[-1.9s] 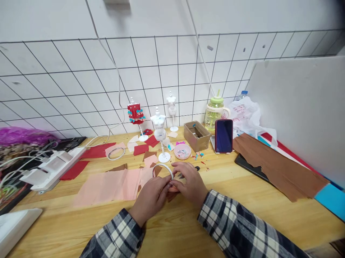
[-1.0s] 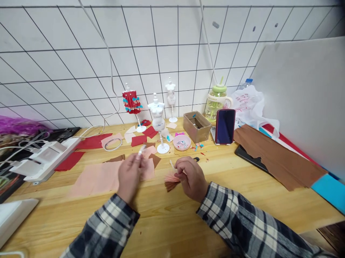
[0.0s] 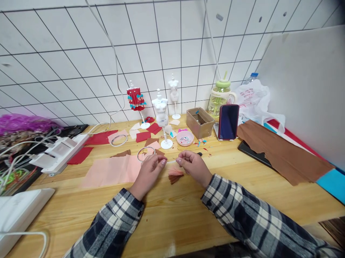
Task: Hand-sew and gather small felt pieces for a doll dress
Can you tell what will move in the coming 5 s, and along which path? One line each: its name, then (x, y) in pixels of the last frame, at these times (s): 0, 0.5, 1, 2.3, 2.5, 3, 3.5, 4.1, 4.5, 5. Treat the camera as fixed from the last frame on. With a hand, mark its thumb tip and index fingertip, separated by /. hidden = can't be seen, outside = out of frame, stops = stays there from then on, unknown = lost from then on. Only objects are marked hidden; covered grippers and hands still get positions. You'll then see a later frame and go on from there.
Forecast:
left hand: (165, 160)/(167, 162) (171, 167)/(170, 170) (169, 167)/(176, 162) (169, 167)/(171, 167) (170, 168)/(172, 169) (169, 168)/(171, 170) (169, 168)/(172, 170) (170, 168)/(172, 170) (168, 167)/(170, 170) (170, 170)/(170, 173)
right hand: (175, 159)/(179, 161) (176, 158)/(180, 160) (175, 165)/(173, 164) (173, 167)/(172, 166) (174, 167)/(173, 167) (174, 168)/(173, 168) (174, 169)/(173, 170) (173, 168)/(176, 169) (175, 165)/(176, 168) (174, 169)/(174, 171)

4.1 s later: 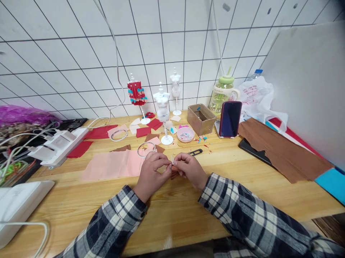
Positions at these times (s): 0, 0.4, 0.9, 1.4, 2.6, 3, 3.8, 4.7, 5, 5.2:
short white tape strip: (172, 163) (172, 162) hidden hidden (172, 163) (174, 160) (197, 120) hidden hidden hidden
left hand: (170, 164)/(172, 166) (168, 163)/(170, 165) (170, 165)/(170, 168) (171, 166)/(170, 169) (169, 164)/(170, 166) (164, 158)/(165, 162) (156, 153)/(158, 156) (158, 155)/(157, 157) (162, 157)/(160, 159) (166, 162)/(167, 164)
right hand: (174, 164)/(176, 165) (175, 160)/(176, 163) (174, 165)/(174, 167) (173, 165)/(173, 168) (175, 164)/(176, 166) (178, 164)/(179, 165) (198, 126)/(199, 126) (167, 156)/(165, 149) (166, 158)/(164, 157) (170, 159)/(169, 161)

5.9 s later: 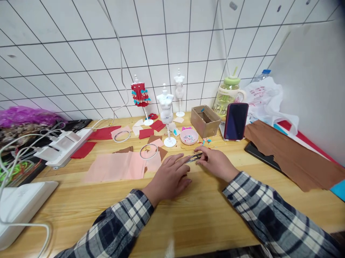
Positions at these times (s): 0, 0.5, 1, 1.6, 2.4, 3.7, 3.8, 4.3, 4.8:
small pink and brown pleated fabric: hidden hidden hidden (179, 174) (178, 181) (177, 170) stops
left hand: (188, 180)/(189, 175) (195, 176)/(194, 169) (190, 175)/(189, 171) (178, 171)/(177, 169) (173, 171)/(172, 171) (173, 174)/(178, 170) (173, 173)/(178, 170) (178, 177)/(179, 178) (176, 176)/(177, 178)
right hand: (198, 160)/(194, 154) (199, 160)/(198, 161) (203, 157)/(203, 157) (185, 177)/(184, 175) (184, 186)/(178, 185) (184, 179)/(182, 179) (183, 176)/(180, 174) stops

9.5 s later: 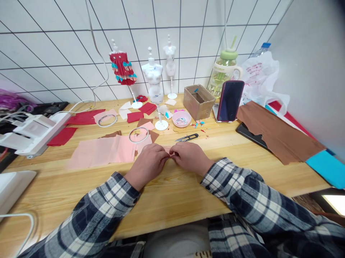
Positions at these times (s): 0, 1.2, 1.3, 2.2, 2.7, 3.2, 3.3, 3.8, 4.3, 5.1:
right hand: (174, 155)/(172, 155) (173, 155)/(172, 155) (173, 155)/(172, 155) (174, 155)/(173, 155) (173, 155)/(173, 156) (174, 154)/(174, 155) (173, 155)/(173, 156) (170, 155)/(170, 154) (172, 155)/(173, 157) (187, 142)/(189, 139)

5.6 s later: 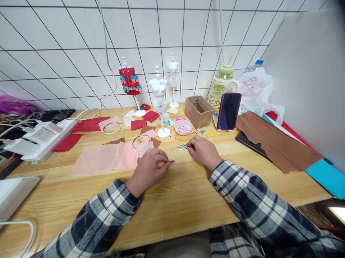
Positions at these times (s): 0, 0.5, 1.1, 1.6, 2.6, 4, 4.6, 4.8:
small pink and brown pleated fabric: (169, 162) (168, 157) (171, 158) (172, 160) (173, 161) (173, 164) (172, 162) (174, 168)
left hand: (169, 162)/(169, 165) (171, 158)/(168, 161) (172, 158)/(170, 160) (172, 160)/(173, 161) (171, 161)/(173, 162) (170, 165)/(171, 168) (172, 161)/(172, 163) (173, 168)/(175, 168)
right hand: (189, 147)/(189, 148) (187, 143)/(187, 144) (170, 159)/(172, 161) (172, 160)/(173, 161) (174, 163)/(174, 163) (175, 165)/(177, 166) (173, 161)/(175, 161) (175, 167)/(175, 168)

